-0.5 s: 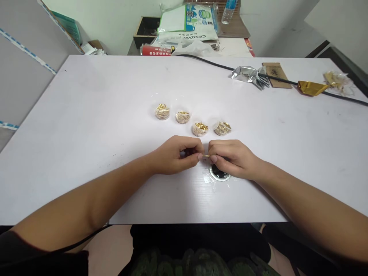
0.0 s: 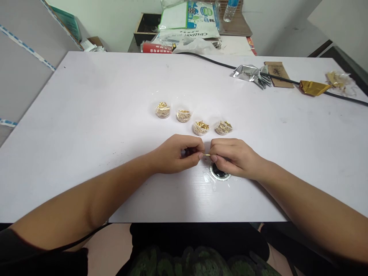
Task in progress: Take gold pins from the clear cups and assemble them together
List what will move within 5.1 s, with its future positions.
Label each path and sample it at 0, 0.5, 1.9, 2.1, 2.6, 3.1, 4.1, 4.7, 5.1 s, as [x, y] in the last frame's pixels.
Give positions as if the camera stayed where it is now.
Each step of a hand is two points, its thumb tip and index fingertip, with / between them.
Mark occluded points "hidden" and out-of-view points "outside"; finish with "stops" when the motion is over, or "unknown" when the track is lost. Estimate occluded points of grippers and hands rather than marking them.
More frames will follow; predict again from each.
right hand: [212, 157]/[219, 164] [213, 157]/[218, 164] [211, 156]/[219, 163] [211, 154]/[219, 162] [211, 153]/[220, 161] [211, 152]/[217, 161] [209, 153]/[210, 162] [210, 149]/[211, 160] [210, 150]/[213, 160]

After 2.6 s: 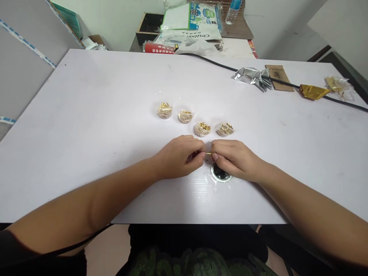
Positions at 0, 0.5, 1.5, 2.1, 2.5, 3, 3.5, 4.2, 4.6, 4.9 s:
thin gold pin: [206, 153] [206, 151] [206, 151] [205, 150] [205, 149] [206, 150] [205, 149] [205, 145] [190, 122] hidden
gold pin sleeve: [209, 153] [209, 152] [209, 151] [208, 150] [209, 150] [209, 150] [208, 149] [209, 147] [194, 124] hidden
left hand: [202, 155]/[197, 160] [201, 153]/[198, 159] [202, 154]/[196, 163] [201, 151]/[199, 158] [201, 151]/[198, 158] [202, 151]/[201, 160] [202, 150]/[203, 159] [201, 145]/[201, 153] [185, 127]/[184, 136] [152, 100]/[153, 106]
right hand: [213, 155]/[221, 163] [213, 154]/[219, 163] [210, 154]/[212, 163] [211, 151]/[213, 161] [212, 152]/[215, 162] [211, 151]/[212, 162] [211, 150]/[210, 161] [213, 146]/[208, 157] [213, 149]/[209, 157] [215, 151]/[211, 158]

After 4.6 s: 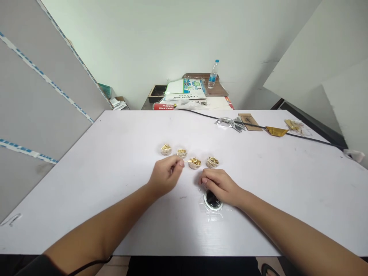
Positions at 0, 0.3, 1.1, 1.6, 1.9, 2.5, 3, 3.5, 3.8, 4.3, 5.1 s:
thin gold pin: hidden hidden hidden hidden hidden hidden hidden [202, 153] [201, 156] [191, 169] [193, 169]
gold pin sleeve: hidden hidden hidden hidden hidden hidden hidden [214, 151] [213, 144] [194, 176] [197, 171]
left hand: [181, 163]/[181, 169] [159, 145]/[160, 148] [181, 152]/[184, 151] [194, 156]/[197, 160] [192, 156]/[194, 161] [189, 158]/[195, 158] [191, 156]/[194, 160] [197, 152]/[203, 155] [199, 158]/[203, 157] [194, 169]/[191, 164] [194, 169]/[195, 164]
right hand: [203, 178]/[201, 186] [204, 180]/[202, 187] [211, 175]/[210, 179] [225, 156]/[219, 156] [218, 160]/[214, 160] [221, 159]/[215, 160] [220, 154]/[216, 156] [217, 151]/[215, 152] [213, 146]/[214, 147] [198, 177]/[200, 182] [197, 170]/[198, 171]

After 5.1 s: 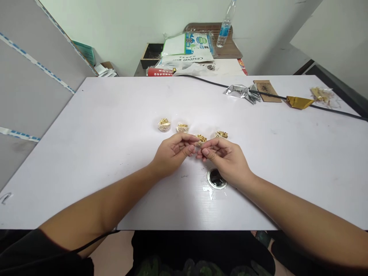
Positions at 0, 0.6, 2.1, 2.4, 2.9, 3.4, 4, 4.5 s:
left hand: [196, 148]/[198, 141] [199, 150]/[200, 146] [193, 147]/[194, 152] [197, 149]/[193, 158] [199, 152]/[195, 159] [200, 154]/[199, 157] [194, 156]/[193, 160] [195, 157]/[196, 162]
right hand: [201, 149]/[202, 149] [200, 148]/[201, 153] [196, 149]/[196, 156] [199, 144]/[201, 154] [199, 143]/[202, 160] [201, 143]/[203, 159] [199, 144]/[202, 159] [198, 146]/[201, 161]

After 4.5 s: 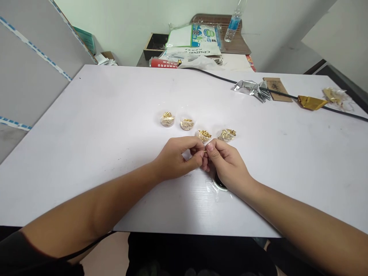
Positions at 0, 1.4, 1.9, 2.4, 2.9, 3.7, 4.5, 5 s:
right hand: [206, 143]/[207, 159] [207, 145]/[210, 157] [208, 147]/[212, 157] [210, 148]/[214, 157] [209, 147]/[214, 156] [210, 148]/[214, 157] [210, 152]/[208, 159] [212, 154]/[207, 163]

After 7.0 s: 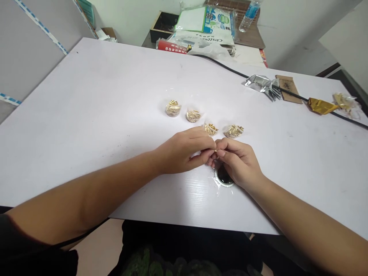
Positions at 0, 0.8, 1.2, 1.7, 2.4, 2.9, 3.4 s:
thin gold pin: [214, 150] [213, 152] [215, 156] [216, 162] [217, 163] [216, 159] [216, 151]
gold pin sleeve: [217, 151] [216, 153] [218, 157] [219, 163] [220, 164] [219, 160] [219, 152]
left hand: [210, 151]/[210, 158] [206, 152]/[204, 162] [209, 157]/[205, 165] [214, 166]/[211, 175] [213, 166]/[216, 176] [213, 163]/[213, 173] [219, 153]/[206, 162]
right hand: [215, 150]/[215, 158] [217, 152]/[214, 161] [220, 158]/[215, 168] [220, 166]/[218, 175] [220, 165]/[221, 177] [220, 161]/[219, 172] [217, 155]/[220, 151]

